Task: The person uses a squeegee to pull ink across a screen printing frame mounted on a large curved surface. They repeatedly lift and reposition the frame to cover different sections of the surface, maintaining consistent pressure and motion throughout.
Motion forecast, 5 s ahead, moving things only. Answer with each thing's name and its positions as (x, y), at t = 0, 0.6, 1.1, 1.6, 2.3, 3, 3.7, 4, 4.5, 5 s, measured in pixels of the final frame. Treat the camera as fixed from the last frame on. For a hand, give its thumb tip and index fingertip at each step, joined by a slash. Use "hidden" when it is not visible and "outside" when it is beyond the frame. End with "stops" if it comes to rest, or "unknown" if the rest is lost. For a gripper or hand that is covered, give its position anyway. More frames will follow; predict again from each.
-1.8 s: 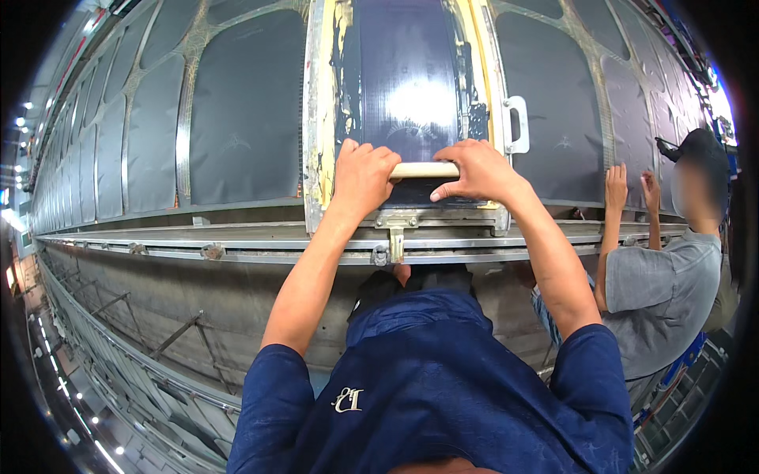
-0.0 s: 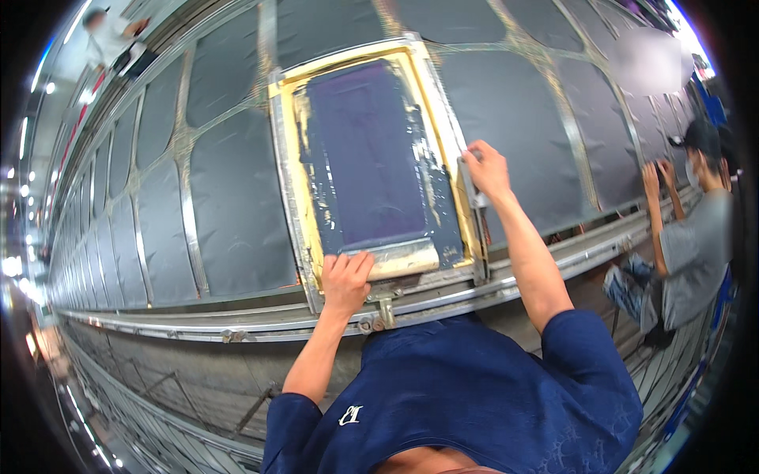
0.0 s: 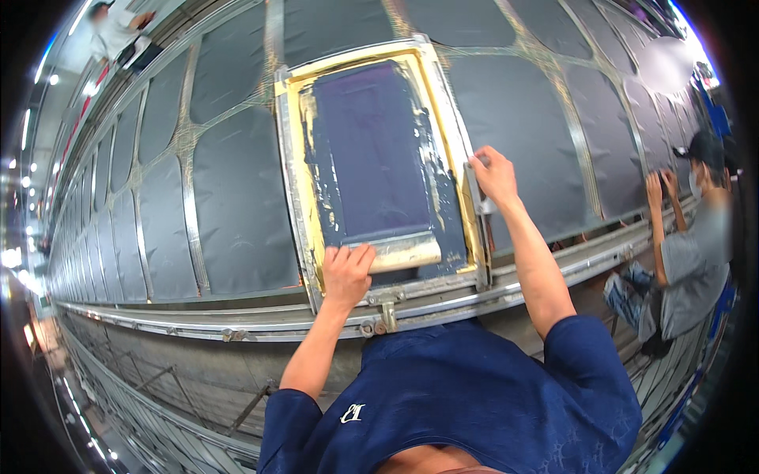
wooden-handled squeegee: (390, 254) (347, 49) (332, 42) (383, 222) (333, 47) (336, 57) (385, 230) (387, 235) (261, 255) (254, 286)
screen printing frame: (377, 164) (362, 152) (362, 152) (362, 152) (362, 152) (362, 152) (360, 143) (362, 141) (256, 164) (247, 175)
left hand: (361, 267)/(370, 251) (325, 64)/(320, 53) (321, 64)/(315, 46) (362, 235)/(359, 227) (318, 66)/(312, 50) (318, 75)/(312, 59) (364, 238)/(360, 226) (359, 249)/(361, 235) (251, 264)/(247, 257) (237, 291)/(238, 282)
right hand: (472, 160)/(476, 157) (378, 42)/(376, 16) (358, 47)/(364, 34) (410, 222)/(412, 212) (362, 55)/(363, 43) (364, 63)/(364, 52) (444, 133)/(459, 114) (466, 117)/(471, 117) (329, 141)/(339, 140) (304, 151)/(314, 150)

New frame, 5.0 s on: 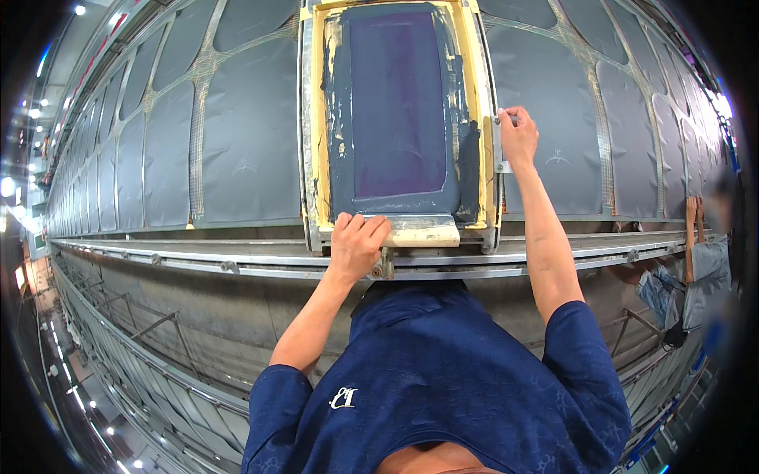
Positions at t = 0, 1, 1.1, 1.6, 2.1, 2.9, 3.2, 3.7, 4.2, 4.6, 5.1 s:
wooden-handled squeegee: (406, 233) (390, 2) (396, 3) (408, 106) (393, 174) (393, 6) (394, 19) (406, 196) (404, 210) (361, 216) (248, 207)
screen printing frame: (397, 116) (399, 126) (399, 126) (399, 126) (399, 126) (399, 126) (399, 126) (399, 126) (408, 119) (374, 104) (273, 119)
left hand: (371, 238)/(385, 224) (375, 16)/(371, 1) (377, 17)/(373, 1) (385, 118)/(381, 105) (377, 187)/(373, 174) (378, 20)/(375, 6) (377, 34)/(374, 16) (379, 203)/(381, 193) (371, 211)/(376, 205) (328, 224)/(334, 211) (230, 212)/(230, 208)
right hand: (501, 110)/(504, 114) (407, 11)/(419, 7) (418, 13)/(424, 6) (430, 116)/(433, 105) (425, 186)/(427, 174) (417, 18)/(423, 11) (418, 34)/(426, 25) (432, 200)/(436, 192) (507, 115)/(512, 122) (490, 94)/(493, 95) (342, 112)/(347, 111)

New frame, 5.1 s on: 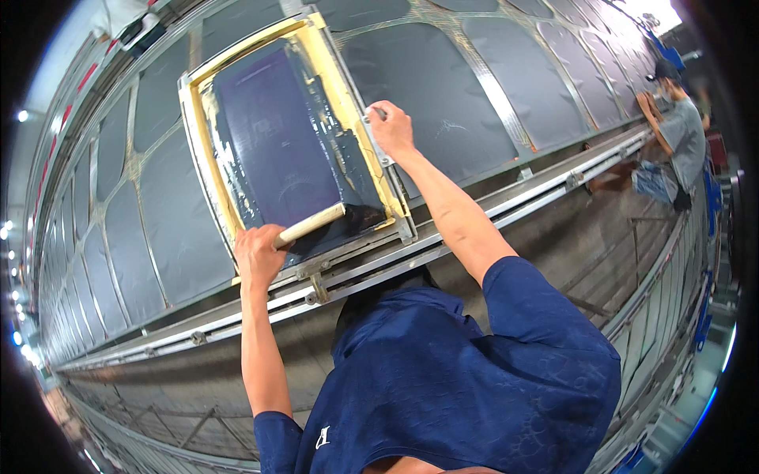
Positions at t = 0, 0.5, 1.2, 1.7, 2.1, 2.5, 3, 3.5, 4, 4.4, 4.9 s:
wooden-handled squeegee: (304, 229) (317, 263) (260, 98) (256, 65) (278, 122) (320, 238) (267, 96) (260, 63) (298, 165) (322, 231) (306, 240)
screen printing frame: (285, 148) (294, 165) (301, 167) (301, 167) (301, 167) (301, 167) (301, 167) (301, 167) (301, 167) (297, 158) (291, 144)
left hand: (284, 242)/(284, 236) (288, 282)/(295, 262) (241, 113)/(243, 104) (245, 85)/(241, 73) (263, 142)/(259, 130) (297, 249)/(294, 244) (251, 113)/(246, 106) (247, 78)/(242, 71) (283, 184)/(276, 172) (306, 243)/(299, 238) (284, 258)/(284, 251)
right hand: (370, 110)/(371, 110) (368, 123)/(371, 121) (351, 107)/(350, 95) (274, 68)/(276, 57) (299, 124)/(300, 113) (344, 229)/(339, 223) (288, 96)/(291, 85) (278, 61)/(283, 52) (320, 165)/(322, 154) (355, 132)/(362, 120) (363, 103)/(373, 105)

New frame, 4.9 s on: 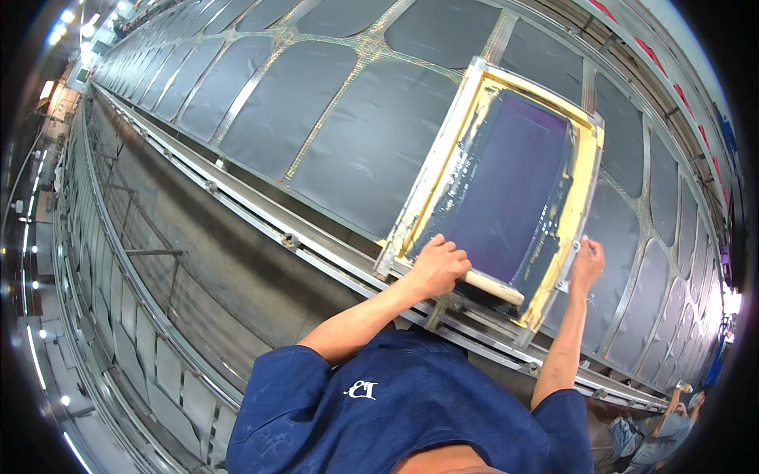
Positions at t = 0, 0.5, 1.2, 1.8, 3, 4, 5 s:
wooden-handled squeegee: (478, 282) (348, 203) (364, 176) (440, 55) (372, 164) (431, 69) (353, 215)
screen printing frame: (504, 190) (398, 143) (392, 146) (392, 146) (392, 146) (392, 146) (404, 153)
left hand: (445, 271)/(453, 269) (324, 200)/(333, 194) (340, 169)/(351, 164) (419, 59)/(425, 50) (351, 155)/(353, 151) (411, 75)/(416, 63) (329, 206)/(332, 203)
right hand: (580, 237)/(580, 242) (480, 176)/(484, 178) (474, 175)/(478, 179) (451, 69)/(459, 62) (393, 179)/(398, 173) (440, 86)/(452, 81) (480, 189)/(484, 196)

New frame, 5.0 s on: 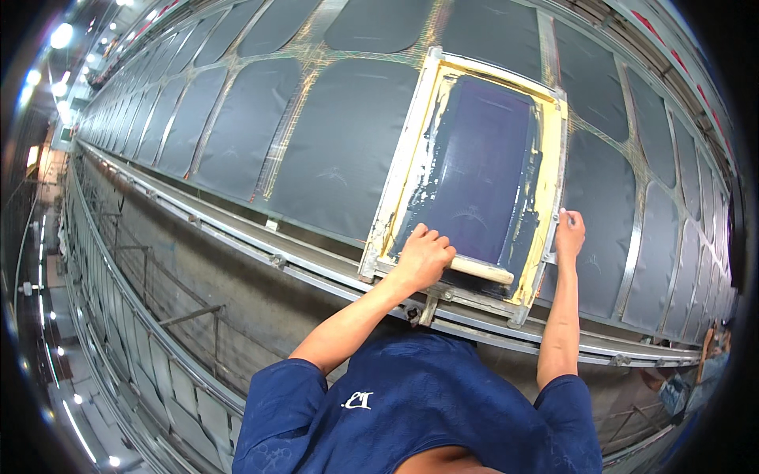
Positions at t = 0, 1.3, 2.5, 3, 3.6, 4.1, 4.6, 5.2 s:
wooden-handled squeegee: (467, 268) (326, 236) (382, 54) (362, 55) (375, 57) (398, 54) (405, 48) (356, 198)
screen printing frame: (477, 180) (372, 150) (370, 143) (361, 135) (362, 142) (376, 161) stops
left hand: (437, 262)/(442, 260) (302, 235)/(313, 222) (359, 56)/(364, 47) (346, 55)/(349, 49) (354, 58)/(359, 47) (378, 61)/(380, 50) (381, 58)/(385, 47) (331, 194)/(332, 187)
right hand: (564, 212)/(565, 217) (452, 173)/(457, 174) (434, 179)/(443, 174) (430, 193)/(425, 187) (435, 195)/(432, 191) (445, 119)/(457, 97) (424, 62)/(427, 57) (383, 212)/(386, 203)

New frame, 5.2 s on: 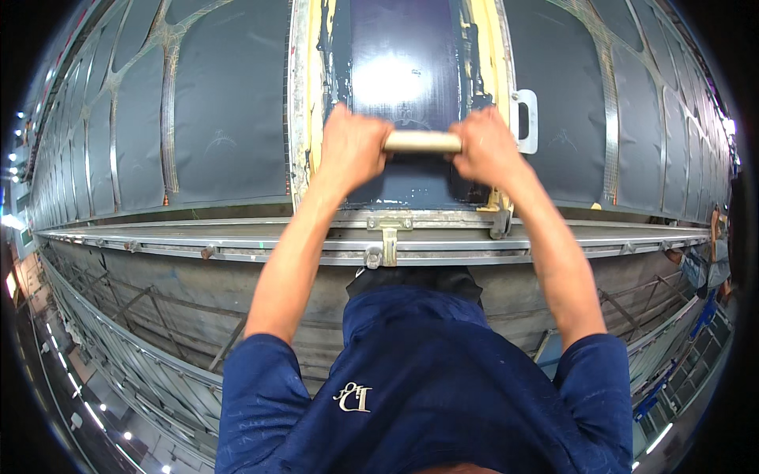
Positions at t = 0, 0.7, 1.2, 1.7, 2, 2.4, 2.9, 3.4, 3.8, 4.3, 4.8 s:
wooden-handled squeegee: (420, 145) outside outside (419, 141) (410, 177) (414, 177) (286, 167) (289, 219) (282, 86) outside (267, 81)
screen printing frame: (401, 89) (401, 89) (401, 89) (401, 89) (397, 83) (417, 72) (302, 64) (312, 77) (308, 82) (303, 88) (309, 85)
left hand: (383, 147)/(383, 138) (381, 7)/outside outside (384, 141)/(385, 135) (374, 181)/(385, 168) (373, 179)/(383, 173) (264, 180)/(266, 170) (255, 233)/(265, 209) (246, 101)/(260, 75) outside (238, 64)/(263, 55)
right hand: (458, 153)/(459, 141) (446, 11)/outside outside (459, 144)/(460, 135) (494, 109)/(504, 93) (537, 73)/(537, 80) (423, 53)/(424, 54) (419, 73)/(423, 72) (422, 82)/(430, 85) (423, 83)/(429, 90) (420, 74)/(428, 76)

